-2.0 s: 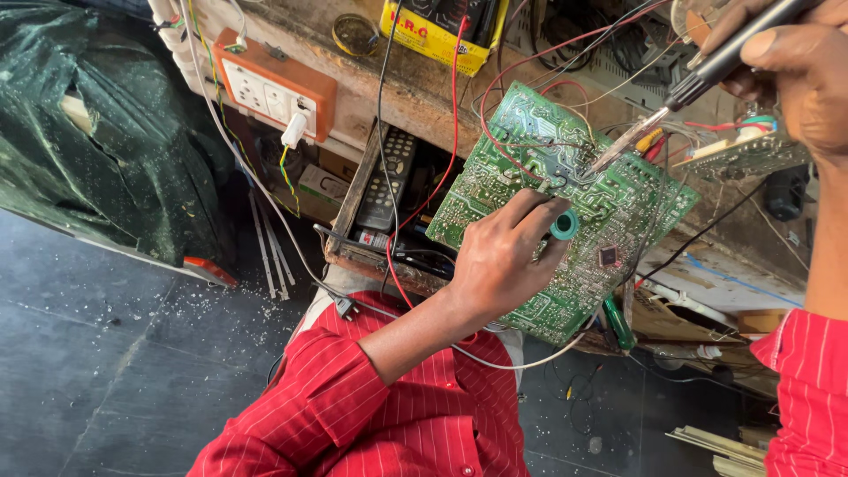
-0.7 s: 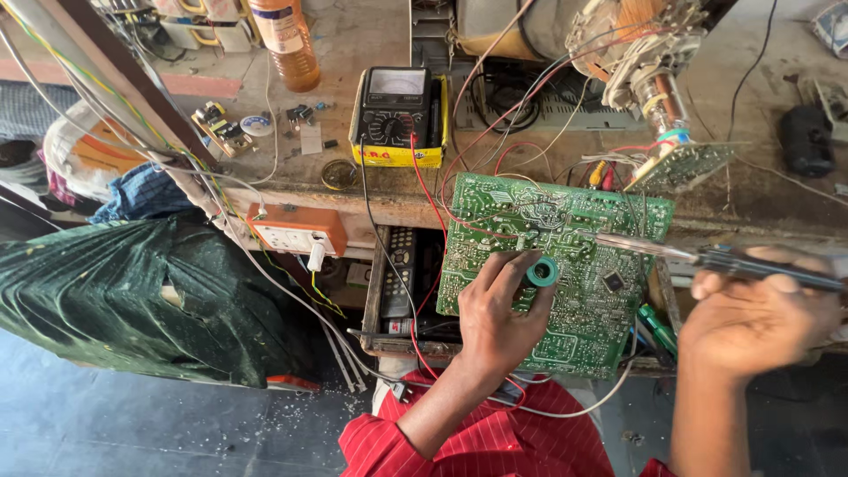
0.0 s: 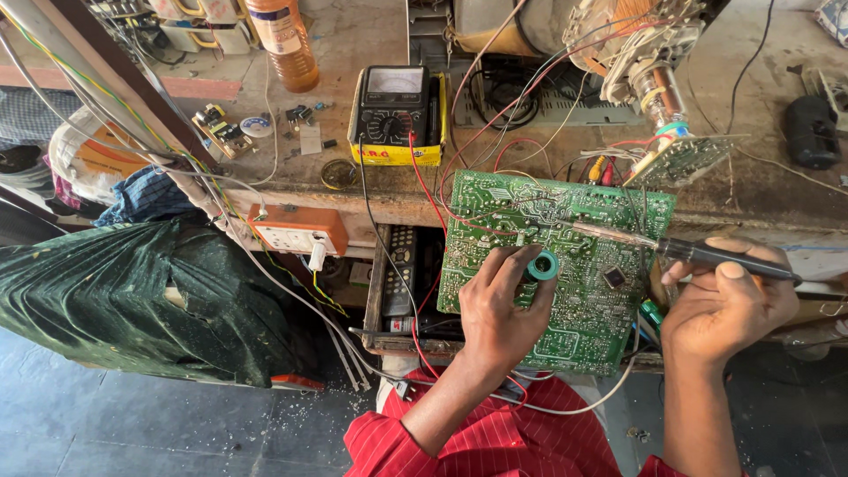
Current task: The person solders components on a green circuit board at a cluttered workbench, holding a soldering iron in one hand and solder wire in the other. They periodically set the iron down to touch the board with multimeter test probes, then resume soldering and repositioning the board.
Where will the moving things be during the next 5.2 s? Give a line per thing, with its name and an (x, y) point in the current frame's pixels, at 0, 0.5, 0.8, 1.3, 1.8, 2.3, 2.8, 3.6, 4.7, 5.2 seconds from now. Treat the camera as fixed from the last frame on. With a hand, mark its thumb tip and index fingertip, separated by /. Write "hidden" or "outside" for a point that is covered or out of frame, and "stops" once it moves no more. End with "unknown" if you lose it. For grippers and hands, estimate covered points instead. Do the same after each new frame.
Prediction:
black-handled soldering iron: (676, 248) (671, 248) (670, 249) (670, 249) (690, 260) (694, 262) (708, 254) (686, 245) stops
green solder wire spool: (542, 265) (539, 264) (538, 265) (537, 265) (522, 270) (398, 266) (359, 352) (379, 333) stops
left hand: (552, 274)/(538, 245) (548, 272)/(533, 246) (548, 274)/(532, 246) (546, 274)/(532, 245) (528, 280)/(517, 249) (410, 276)/(415, 250) (380, 338)/(370, 337) (414, 325)/(386, 315) stops
right hand: (732, 270)/(724, 254) (721, 272)/(712, 260) (719, 270)/(711, 258) (721, 273)/(710, 262) (746, 290)/(730, 279) (747, 296)/(731, 287) (772, 281)/(740, 271) (738, 270)/(735, 261) stops

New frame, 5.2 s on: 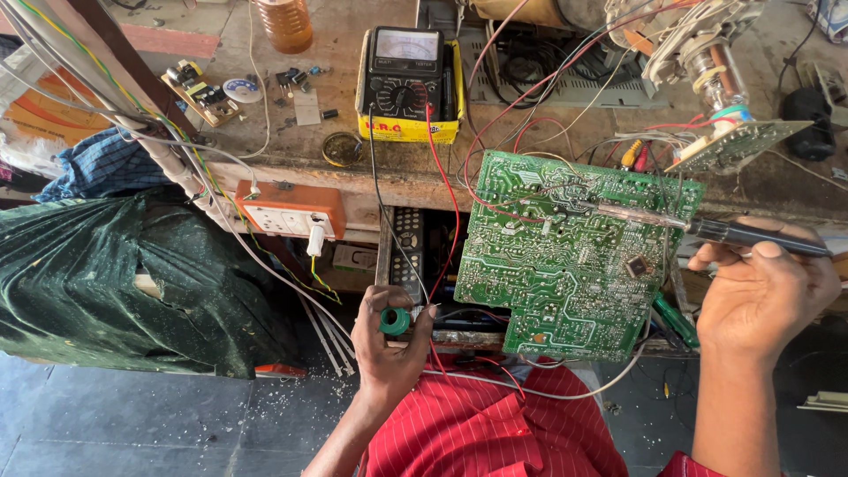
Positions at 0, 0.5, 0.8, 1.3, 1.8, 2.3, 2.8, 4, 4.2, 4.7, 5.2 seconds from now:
black-handled soldering iron: (705, 228) (707, 229) (707, 229) (705, 230) (705, 232) (704, 232) (704, 233) (695, 233) (690, 230) (683, 228) (679, 224)
green solder wire spool: (395, 321) (396, 320) (394, 320) (395, 320) (394, 321) (394, 321) (394, 322) (443, 301) (487, 268) (524, 243) (526, 242)
left hand: (431, 309)/(403, 299) (431, 309)/(403, 300) (431, 309)/(403, 299) (423, 309)/(403, 299) (422, 311)/(402, 300) (422, 310)/(403, 300) (422, 311)/(403, 299) (468, 287)/(451, 272) (509, 254)/(495, 241) (534, 242)/(531, 223) (532, 246)/(534, 222)
right hand: (764, 254)/(756, 252) (765, 257)/(756, 251) (766, 258)/(759, 251) (763, 259)/(754, 253) (763, 261)/(751, 254) (763, 259)/(749, 253) (762, 261)/(749, 251) (753, 257)/(735, 255) (749, 253)/(722, 248) (745, 249)/(718, 247) (735, 242)/(708, 245)

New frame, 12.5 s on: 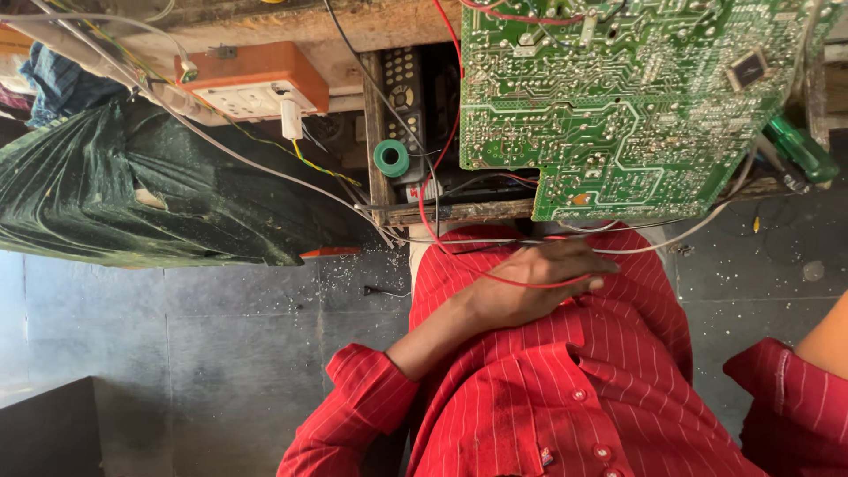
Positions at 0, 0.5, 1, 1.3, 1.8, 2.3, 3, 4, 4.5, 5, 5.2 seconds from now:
multimeter test probe with red lead: (590, 276) (612, 292) (623, 287) (532, 242) (509, 80) (529, 46) (537, 41) (527, 45) (524, 47) (440, 53) (461, 59)
left hand: (598, 292)/(613, 270) (555, 320)/(569, 292) (589, 288)/(599, 275) (540, 244)/(526, 234) (505, 107)/(496, 85) (524, 79)/(517, 44) (528, 82)/(525, 41) (526, 71)/(515, 37) (522, 70)/(514, 31) (461, 59)/(445, 47) (483, 80)/(474, 47)

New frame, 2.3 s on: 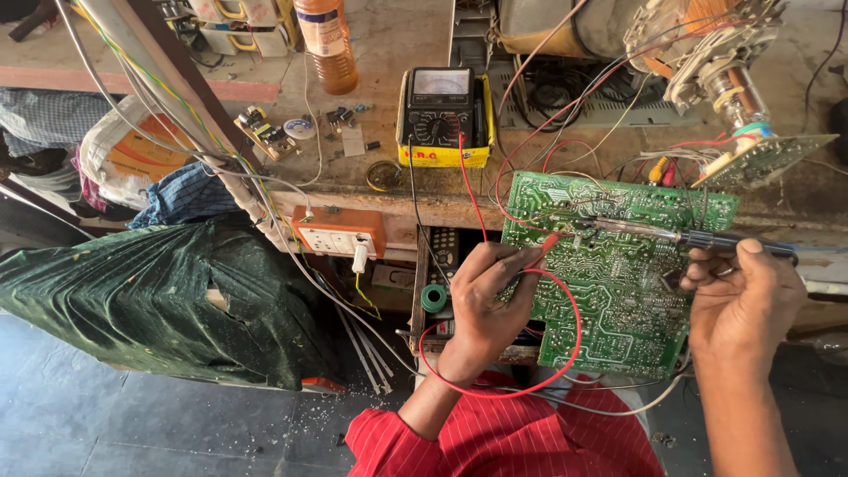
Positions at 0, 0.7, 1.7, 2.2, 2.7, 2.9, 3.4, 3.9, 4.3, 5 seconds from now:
multimeter test probe with red lead: (541, 250) (545, 248) (539, 249) (536, 250) (483, 243) (497, 250) (546, 258) (554, 253) stops
left hand: (535, 267)/(535, 249) (537, 270)/(539, 247) (536, 263)/(533, 244) (534, 262)/(532, 241) (496, 249)/(487, 241) (508, 263)/(508, 245) (523, 298)/(556, 265) (536, 295)/(564, 253) (541, 284)/(569, 249) (536, 296)/(566, 249)

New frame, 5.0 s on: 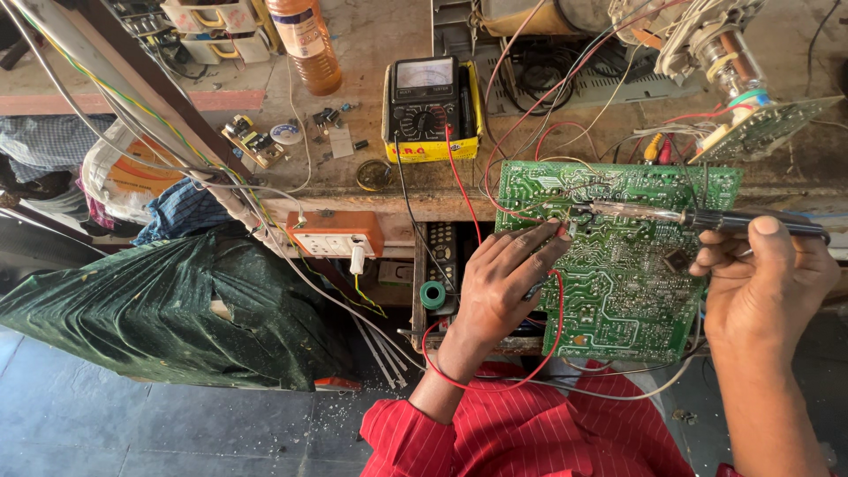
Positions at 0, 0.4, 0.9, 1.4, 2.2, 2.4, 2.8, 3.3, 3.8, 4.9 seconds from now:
black-handled soldering iron: (702, 217) (703, 217) (705, 218) (703, 221) (704, 219) (705, 219) (704, 220) (703, 221) (706, 221) outside
multimeter test probe with red lead: (555, 240) (554, 239) (556, 238) (554, 240) (554, 241) (554, 241) (555, 239) (552, 239) (538, 243) (536, 241)
left hand: (537, 286)/(564, 238) (538, 277)/(563, 235) (540, 273)/(564, 237) (537, 277)/(565, 235) (537, 270)/(563, 238) (540, 267)/(563, 237) (541, 267)/(564, 237) (536, 267)/(559, 235) (554, 242)/(556, 219) (540, 245)/(546, 221)
right hand: (758, 227)/(748, 239) (761, 226)/(747, 240) (761, 227)/(750, 242) (760, 230)/(749, 245) (764, 229)/(749, 245) (762, 230)/(749, 245) (765, 231)/(750, 245) (760, 232)/(748, 247) (765, 232)/(752, 245) outside

